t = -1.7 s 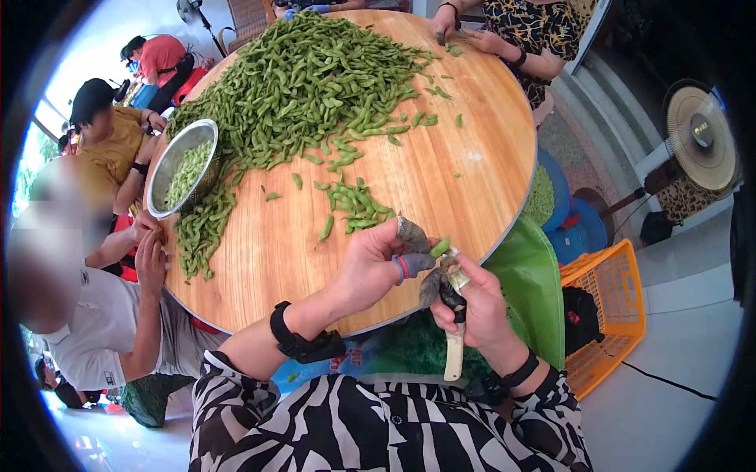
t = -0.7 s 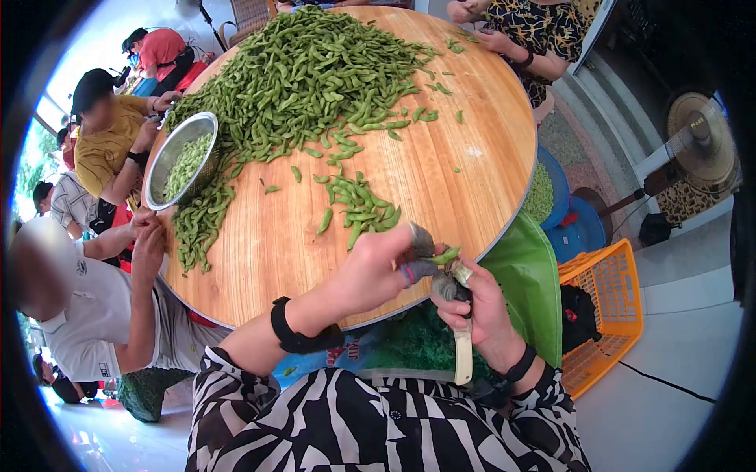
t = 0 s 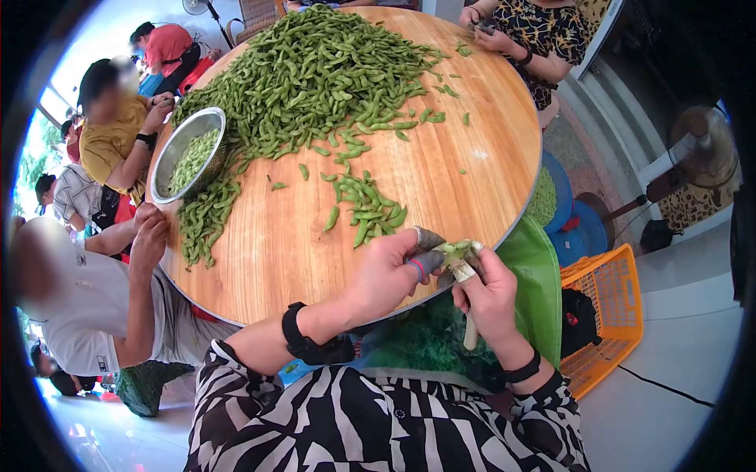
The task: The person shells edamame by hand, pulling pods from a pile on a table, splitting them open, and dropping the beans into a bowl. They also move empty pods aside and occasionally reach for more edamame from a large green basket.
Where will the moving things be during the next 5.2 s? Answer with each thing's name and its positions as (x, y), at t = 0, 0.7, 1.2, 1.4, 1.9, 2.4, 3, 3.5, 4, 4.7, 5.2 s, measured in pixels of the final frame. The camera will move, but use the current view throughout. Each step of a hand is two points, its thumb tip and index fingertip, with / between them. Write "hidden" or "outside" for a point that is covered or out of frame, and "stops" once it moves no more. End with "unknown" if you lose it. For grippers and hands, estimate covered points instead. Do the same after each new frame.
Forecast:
small knife with cream handle: (471, 309) (468, 286) (464, 300) (465, 309) (469, 322) (450, 321) (449, 322) (454, 332) (462, 334) (459, 335) (456, 321)
green edamame pod: (449, 250) (449, 275) (443, 287) (442, 296) (439, 319) (322, 303) (222, 280) stops
green edamame pod: (332, 218) (332, 218) (332, 218) (332, 218) (332, 218) (331, 212) (421, 260) (430, 258) (439, 270) (432, 260) (436, 239)
left hand: (439, 258)/(443, 258) (428, 296)/(430, 289) (425, 298)/(433, 286) (435, 298)/(438, 287) (425, 330)/(435, 309) (322, 226)/(317, 220) (401, 269)/(406, 251) (414, 266)/(410, 248) (411, 268)/(412, 252) (409, 274)/(424, 255) (419, 243)/(419, 241)
right hand: (459, 268)/(455, 249) (458, 284)/(464, 275) (455, 301)/(457, 287) (454, 311)/(456, 298) (452, 328)/(454, 316) (430, 331)/(429, 319) (443, 281)/(418, 268) (449, 280)/(423, 253) (455, 282)/(427, 266) (448, 276)/(423, 255) (446, 267)/(425, 240)

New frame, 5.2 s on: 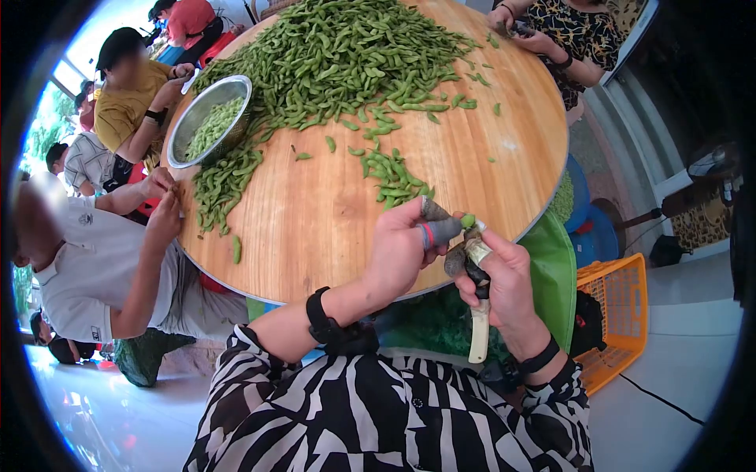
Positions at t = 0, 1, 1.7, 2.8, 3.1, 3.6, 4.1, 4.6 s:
small knife with cream handle: (481, 307) (472, 273) (480, 284) (481, 306) (478, 310) (478, 309) (482, 309) (491, 313)
green edamame pod: (467, 222) (458, 258) (419, 276) hidden hidden hidden hidden hidden
green edamame pod: (331, 144) (331, 144) (331, 144) (333, 140) (376, 165) (468, 236) (469, 240) (474, 243)
left hand: (450, 224)/(451, 222) (448, 262)/(449, 261) (399, 284)/(411, 271) (331, 140)/(322, 138) (381, 182)/(379, 173) (455, 243)/(456, 228) (458, 247)/(456, 231) (453, 243)/(457, 233)
right hand: (476, 251)/(456, 221) (462, 273)/(468, 245) (472, 291)/(472, 284) (475, 291)/(456, 275) (473, 272)/(450, 258) (486, 257)/(464, 228) (486, 258)/(464, 233) (492, 256)/(468, 235)

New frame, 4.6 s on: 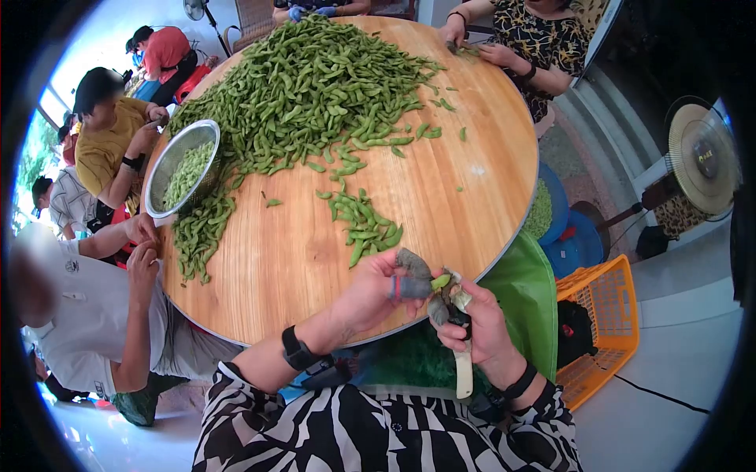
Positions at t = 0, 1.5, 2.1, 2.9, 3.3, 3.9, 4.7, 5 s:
small knife with cream handle: (463, 348) (457, 306) (450, 340) (460, 343) (450, 343) (452, 346) (462, 348) (469, 347)
green edamame pod: (441, 282) (437, 300) hidden hidden hidden hidden hidden hidden
small green edamame pod: (273, 203) (273, 203) (273, 203) (329, 221) (426, 277) (427, 281) (439, 302) (447, 307)
left hand: (419, 285)/(423, 274) (423, 303)/(429, 303) (267, 380)/(265, 374) (334, 235)/(332, 218) (417, 286)/(419, 256) (418, 287)/(413, 256) (422, 291)/(427, 270) (432, 297)/(434, 277)
right hand: (460, 292)/(434, 275) (443, 308)/(447, 289) (450, 345)/(448, 334) (451, 306)/(427, 290) (446, 294)/(424, 269) (442, 300)/(423, 272) (453, 312)/(429, 290) (459, 315)/(440, 291)

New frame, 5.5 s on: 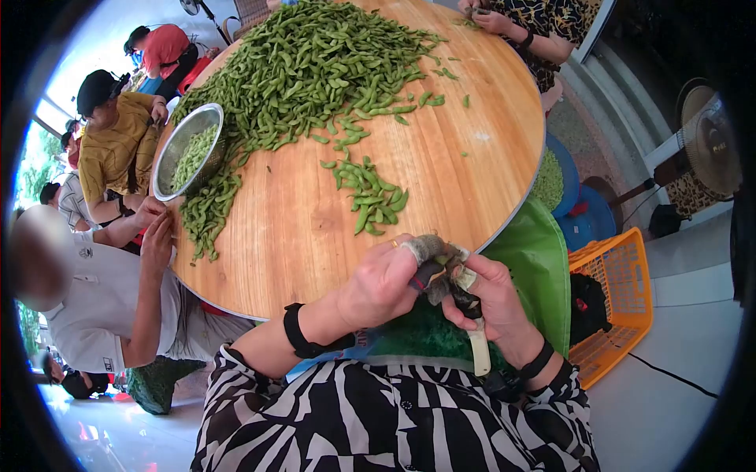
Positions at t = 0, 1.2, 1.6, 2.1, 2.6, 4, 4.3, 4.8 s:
small knife with cream handle: (475, 326) (473, 315) (459, 313) (446, 320) (450, 322) (459, 318) (461, 289) (454, 272)
small green edamame pod: (449, 260) (215, 279) stops
long green edamame pod: (361, 219) hidden (369, 210) (410, 245) (419, 246) (417, 250) (430, 255) (437, 271)
left hand: (430, 269)/(439, 249) (355, 226)/(346, 218) (354, 230)/(353, 216) (397, 257)/(394, 235) (403, 261)/(402, 234) (405, 236)/(409, 235) (418, 248)/(418, 253) (427, 275)/(426, 277)
right hand: (460, 270)/(437, 253) (455, 282)/(433, 272) (443, 271)/(417, 256) (437, 260)/(408, 241) (441, 264)/(418, 238) (441, 268)/(422, 258) (434, 257)/(438, 241) (443, 276)/(445, 261)

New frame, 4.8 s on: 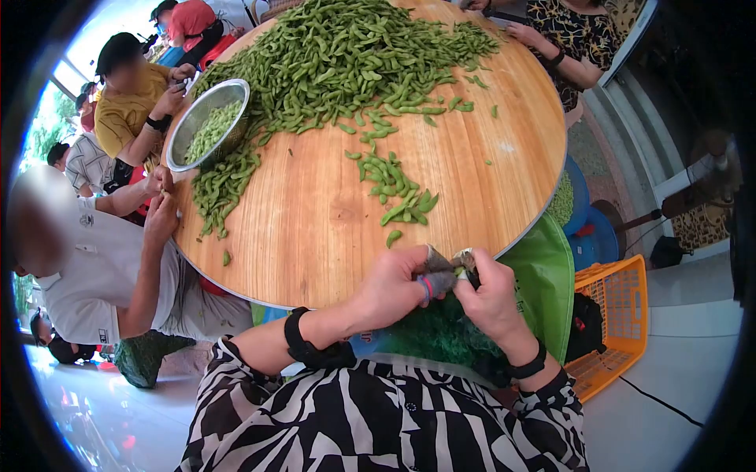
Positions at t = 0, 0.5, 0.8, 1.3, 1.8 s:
small knife with cream handle: (471, 277) (468, 315) (489, 315) (462, 310) (468, 317)
long green edamame pod: (457, 274) (457, 299) (457, 314) (350, 268) (262, 226)
left hand: (447, 277)/(445, 279) (432, 301)/(450, 291) (437, 314)/(449, 297) (335, 247)/(340, 235) (402, 254)/(405, 245)
right hand: (460, 280)/(464, 265) (459, 313)/(465, 300) (480, 316)/(482, 303) (445, 318)/(446, 303) (461, 284)/(443, 257)

